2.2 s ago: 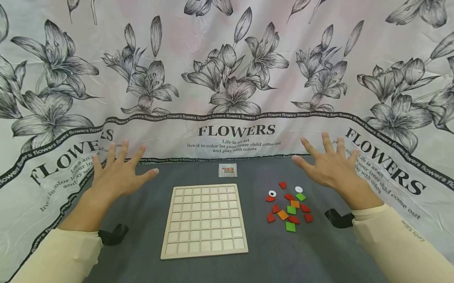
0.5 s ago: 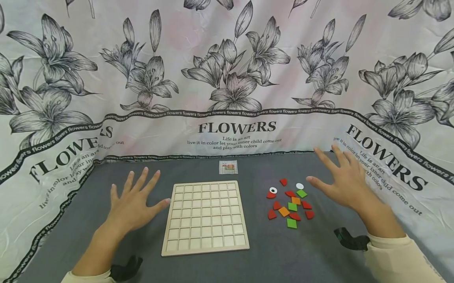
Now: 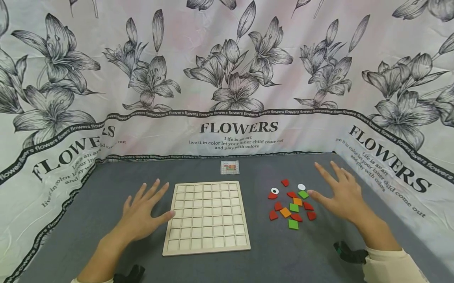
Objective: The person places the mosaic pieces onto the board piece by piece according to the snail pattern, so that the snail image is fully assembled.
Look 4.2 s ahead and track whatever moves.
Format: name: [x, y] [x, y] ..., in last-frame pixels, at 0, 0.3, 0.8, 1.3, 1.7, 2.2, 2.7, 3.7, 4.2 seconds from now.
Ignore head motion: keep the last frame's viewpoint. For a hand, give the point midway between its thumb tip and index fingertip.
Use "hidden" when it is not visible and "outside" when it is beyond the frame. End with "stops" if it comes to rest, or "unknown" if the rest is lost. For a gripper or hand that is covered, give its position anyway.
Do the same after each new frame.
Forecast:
red quarter-circle tile: [309, 206] [309, 206] [309, 206] [309, 206] [309, 206] [309, 206] [305, 205] [294, 189] [270, 183]
left hand: [176, 197] [179, 205] [182, 216] stops
right hand: [314, 176] [313, 180] [313, 186] [311, 193] [310, 202] [310, 204] [307, 204] [295, 191] [271, 185]

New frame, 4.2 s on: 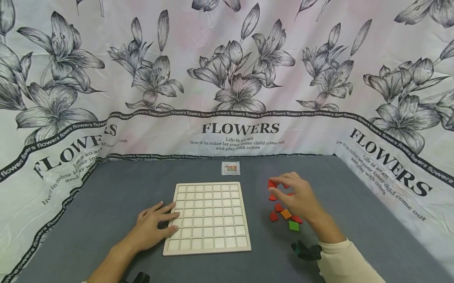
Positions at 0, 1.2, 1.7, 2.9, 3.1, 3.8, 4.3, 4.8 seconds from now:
red quarter-circle tile: [272, 184] [233, 185] [228, 194] [227, 203] stops
right hand: [273, 186] [233, 186] [228, 195] [229, 195] [234, 191] [264, 193] [297, 199] [310, 204]

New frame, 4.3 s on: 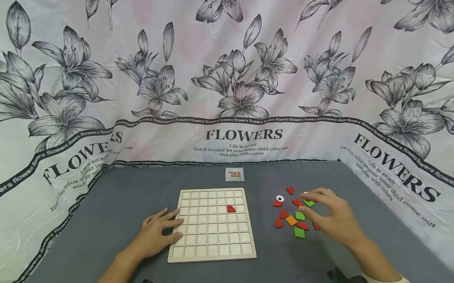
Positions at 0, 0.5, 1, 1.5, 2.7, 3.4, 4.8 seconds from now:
red quarter-circle tile: [316, 226] [316, 226] [316, 226] [317, 225] [303, 210] [268, 205] [231, 210]
right hand: [302, 204] [315, 209] [317, 216] [315, 224] [302, 211] [267, 206] [233, 211]

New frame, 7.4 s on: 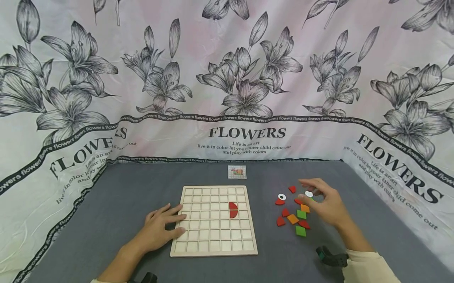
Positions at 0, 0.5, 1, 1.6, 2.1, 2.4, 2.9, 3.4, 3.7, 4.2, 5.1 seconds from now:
orange square tile: [305, 208] [305, 208] [305, 208] [304, 209] [305, 200] [301, 194] [288, 187] [268, 186] [254, 187] [234, 187] [224, 199]
right hand: [300, 190] [310, 196] [308, 205] [307, 209] [308, 201] [304, 195] [292, 190] [271, 188] [257, 188] [238, 188] [228, 199]

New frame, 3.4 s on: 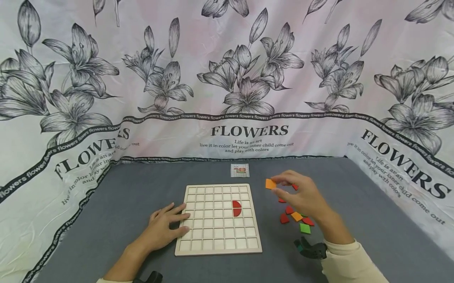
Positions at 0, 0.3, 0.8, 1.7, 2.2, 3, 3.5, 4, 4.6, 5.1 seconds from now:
orange square tile: [271, 184] [257, 185] [237, 186] [227, 198] [228, 204] stops
right hand: [274, 186] [260, 186] [241, 187] [231, 198] [231, 202] [232, 198] [247, 189] [273, 192] [294, 201] [295, 211]

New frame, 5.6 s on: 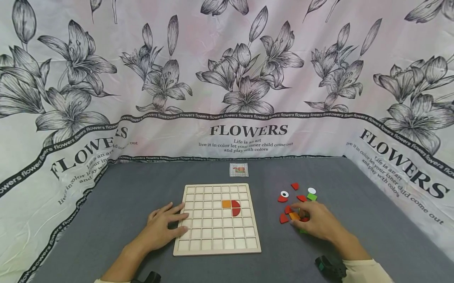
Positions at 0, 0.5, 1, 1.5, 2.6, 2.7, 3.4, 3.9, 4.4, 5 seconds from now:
orange square tile: [294, 216] [292, 212] [283, 205] [264, 200] [227, 203] [227, 205] [227, 212] stops
right hand: [291, 215] [295, 212] [285, 206] [268, 200] [233, 202] [232, 203] [232, 210] [232, 207] [249, 199] [276, 200]

